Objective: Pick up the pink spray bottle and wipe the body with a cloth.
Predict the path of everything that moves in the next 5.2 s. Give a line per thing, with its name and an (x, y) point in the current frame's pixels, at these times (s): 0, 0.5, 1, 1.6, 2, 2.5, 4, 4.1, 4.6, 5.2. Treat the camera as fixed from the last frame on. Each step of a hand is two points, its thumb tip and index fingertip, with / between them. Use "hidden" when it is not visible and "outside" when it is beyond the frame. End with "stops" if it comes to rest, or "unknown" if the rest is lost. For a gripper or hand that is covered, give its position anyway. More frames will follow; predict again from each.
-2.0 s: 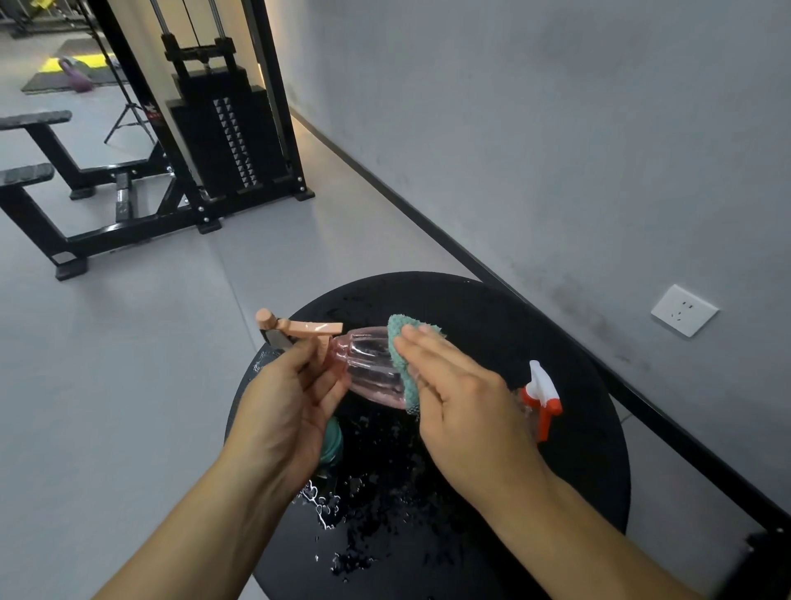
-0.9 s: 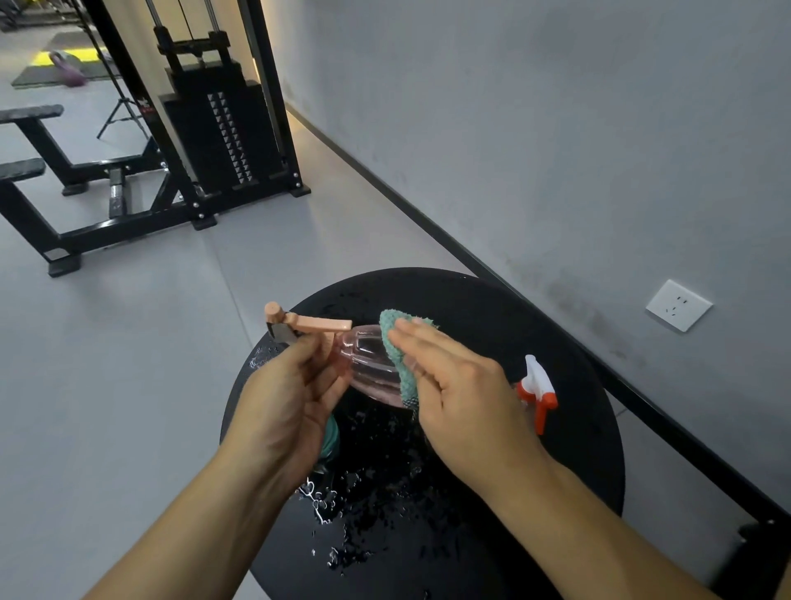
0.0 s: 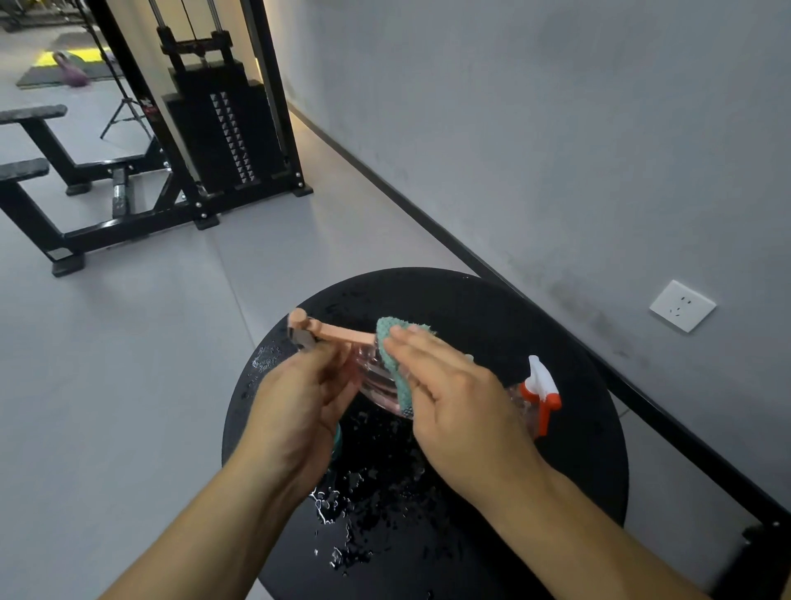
pink spray bottle: (377, 377) (380, 372) (381, 381) (376, 354) (375, 350) (373, 346) (377, 358) (374, 357) stops
teal cloth: (392, 359) (400, 356) (390, 360) (413, 347) (413, 345) (411, 341) (407, 347) (411, 346) stops
left hand: (339, 346)/(355, 341) (338, 343)/(353, 340) (348, 349)/(361, 347) (335, 347)/(332, 338) (322, 304)/(343, 319) (322, 338)/(333, 351) (329, 349)/(341, 356) (325, 348)/(334, 363) (318, 337)/(331, 350) (320, 336)/(333, 339)
right hand: (412, 370)/(387, 329) (424, 362)/(397, 323) (411, 370)/(384, 332) (433, 349)/(414, 316) (433, 351)/(416, 316) (434, 357)/(414, 318) (430, 357)/(403, 317) (433, 356)/(408, 315) (427, 350)/(406, 314) (429, 349)/(411, 314)

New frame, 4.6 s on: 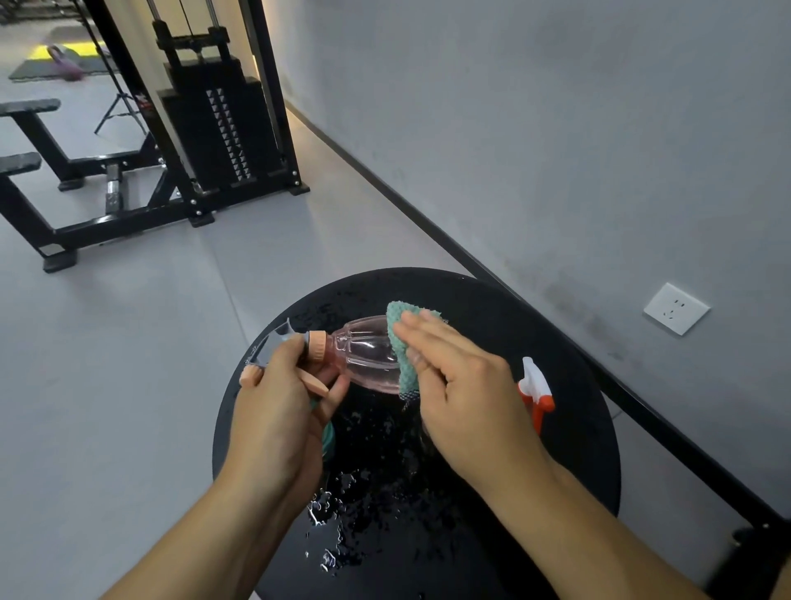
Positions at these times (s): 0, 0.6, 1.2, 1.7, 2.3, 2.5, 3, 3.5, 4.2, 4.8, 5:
pink spray bottle: (362, 351) (366, 353) (361, 356) (369, 370) (371, 369) (369, 355) (364, 359) (362, 353) (346, 361) stops
teal cloth: (402, 345) (406, 346) (387, 346) (384, 355) (387, 355) (409, 346) (393, 350) (406, 347) (383, 357) (383, 365) (388, 361)
left hand: (310, 337)/(322, 350) (311, 336)/(324, 339) (315, 337)/(323, 357) (326, 339)/(329, 355) (329, 337)/(352, 349) (312, 330)/(330, 335) (311, 334)/(329, 336) (304, 326)/(325, 331) (301, 315)/(296, 336) (297, 314)/(299, 345) (307, 329)/(299, 349)
right hand: (420, 351)/(399, 315) (422, 350)/(403, 314) (408, 354)/(384, 314) (408, 361)/(379, 321) (411, 361)/(382, 324) (429, 345)/(409, 308) (416, 358)/(392, 321) (423, 347)/(405, 313) (404, 365)/(382, 330) (404, 369)/(386, 335) (409, 362)/(390, 329)

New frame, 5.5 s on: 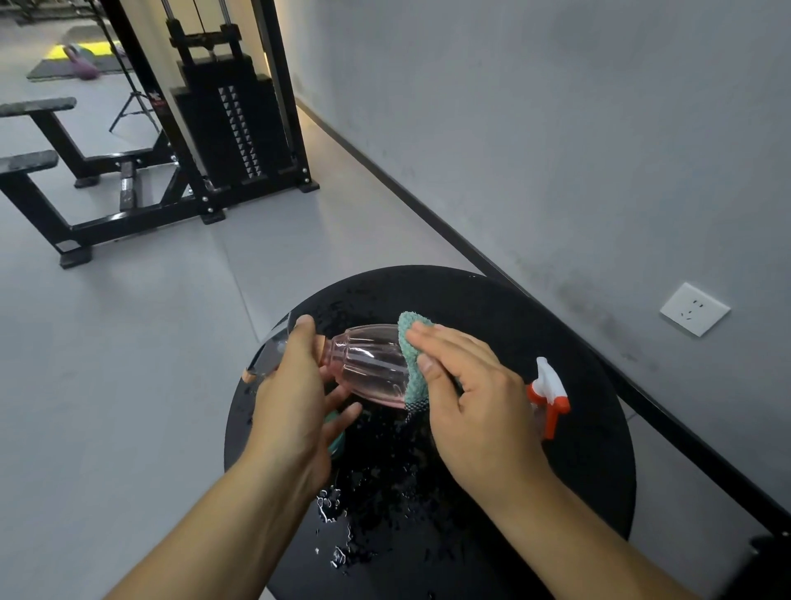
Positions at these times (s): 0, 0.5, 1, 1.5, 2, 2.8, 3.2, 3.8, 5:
pink spray bottle: (367, 361) (373, 361) (370, 367) (373, 364) (376, 370) (370, 347) (370, 360) (370, 365) (347, 410)
teal cloth: (412, 355) (405, 353) (390, 351) (406, 353) (395, 358) (421, 339) (408, 351) (408, 361) (405, 341)
left hand: (309, 313)/(336, 341) (340, 337)/(349, 357) (341, 341)/(350, 360) (338, 342)/(342, 355) (354, 340)/(362, 352) (318, 320)/(333, 336) (327, 329)/(340, 344) (327, 331)/(332, 337) (317, 328)/(342, 344)
right hand: (431, 359)/(414, 326) (424, 371)/(401, 331) (418, 385)/(385, 341) (427, 371)/(402, 327) (419, 373)/(389, 334) (443, 350)/(421, 311) (430, 361)/(406, 321) (422, 375)/(400, 335) (434, 372)/(410, 332)

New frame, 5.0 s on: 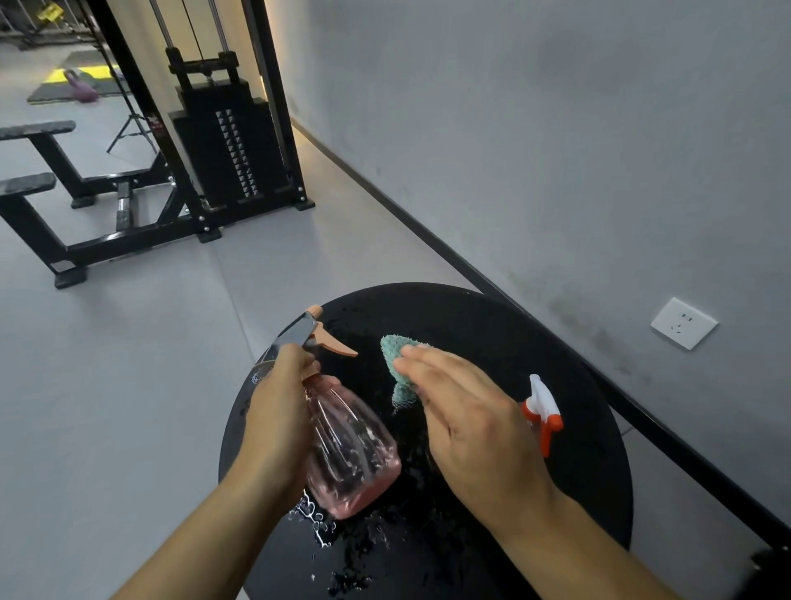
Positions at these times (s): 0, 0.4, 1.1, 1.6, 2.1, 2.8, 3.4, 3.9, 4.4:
pink spray bottle: (342, 433) (348, 414) (343, 406) (339, 409) (335, 403) (341, 396) (371, 421) (377, 437) (376, 439)
teal cloth: (398, 364) (403, 361) (412, 358) (415, 356) (418, 356) (422, 351) (444, 328) (415, 349) (426, 347)
left hand: (312, 351)/(337, 366) (311, 337)/(327, 350) (322, 332)/(343, 357) (334, 355)/(351, 372) (324, 346)/(348, 368) (343, 357)/(360, 375) (376, 385)/(396, 386) (394, 405)/(415, 398) (395, 413)/(412, 407)
right hand: (428, 394)/(403, 355) (432, 390)/(407, 351) (442, 385)/(417, 346) (445, 383)/(423, 346) (445, 383)/(425, 344) (450, 376)/(431, 340) (463, 359)/(457, 317) (442, 396)/(415, 346) (448, 389)/(423, 340)

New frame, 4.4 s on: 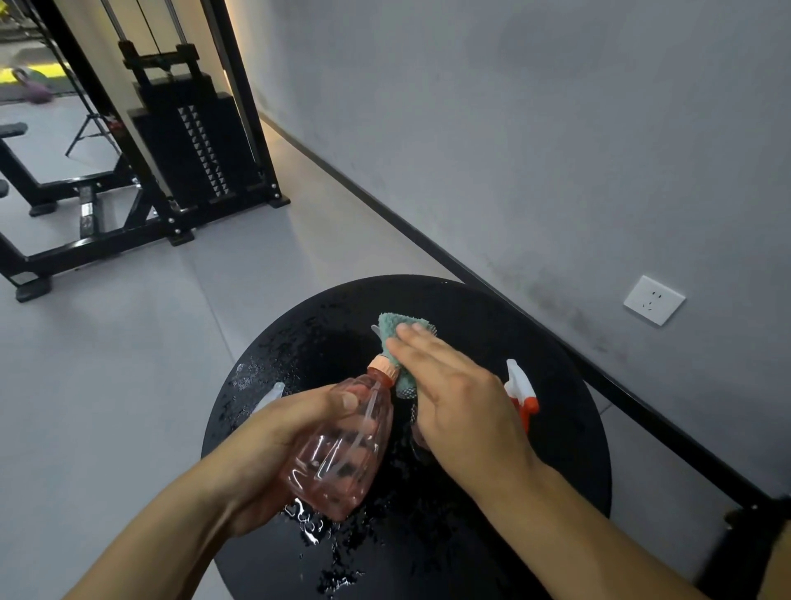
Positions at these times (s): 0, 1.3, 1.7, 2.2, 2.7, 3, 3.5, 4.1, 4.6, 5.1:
pink spray bottle: (349, 435) (332, 417) (328, 410) (339, 419) (351, 432) (352, 426) (352, 426) (352, 426) (335, 395) (338, 404)
teal cloth: (398, 339) (394, 357) (388, 359) (413, 337) (397, 340) (405, 339) (402, 337) (388, 338) (420, 308) (405, 322)
left hand: (365, 408)/(385, 401) (336, 386)/(365, 383) (335, 381)/(358, 383) (346, 391)/(370, 390) (364, 404)/(388, 391) (369, 399)/(383, 392) (370, 403)/(385, 392) (374, 440)/(379, 389) (366, 432)/(350, 352) (361, 441)/(356, 365)
right hand: (422, 380)/(394, 332) (416, 388)/(385, 345) (414, 390)/(383, 349) (434, 359)/(416, 314) (419, 374)/(390, 332) (427, 367)/(398, 324) (426, 363)/(400, 321) (414, 368)/(385, 329) (443, 326)/(431, 286) (433, 343)/(409, 305)

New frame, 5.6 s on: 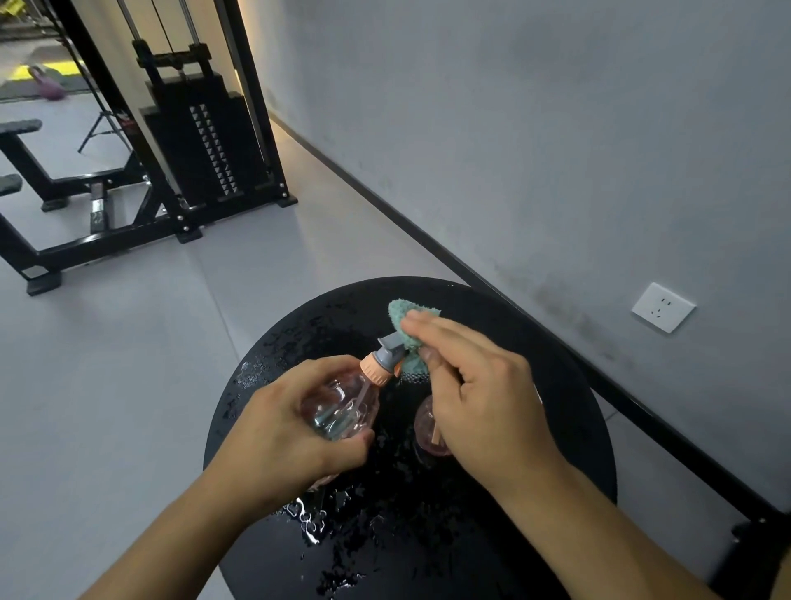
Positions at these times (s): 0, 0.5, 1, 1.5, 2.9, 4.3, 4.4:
pink spray bottle: (345, 408) (345, 407) (350, 405) (354, 406) (337, 396) (355, 427) (350, 428)
teal cloth: (409, 329) (391, 335) (420, 326) (431, 326) (436, 324) (408, 356) (402, 359)
left hand: (370, 443)/(368, 371) (374, 444)/(369, 374) (377, 442)/(373, 371) (399, 463)/(369, 369) (361, 399)/(348, 374) (363, 401)/(378, 375) (362, 398)/(375, 374)
right hand: (433, 350)/(411, 313) (424, 361)/(396, 321) (444, 340)/(426, 304) (455, 334)/(439, 298) (459, 334)/(444, 298) (426, 360)/(403, 334) (420, 364)/(396, 339)

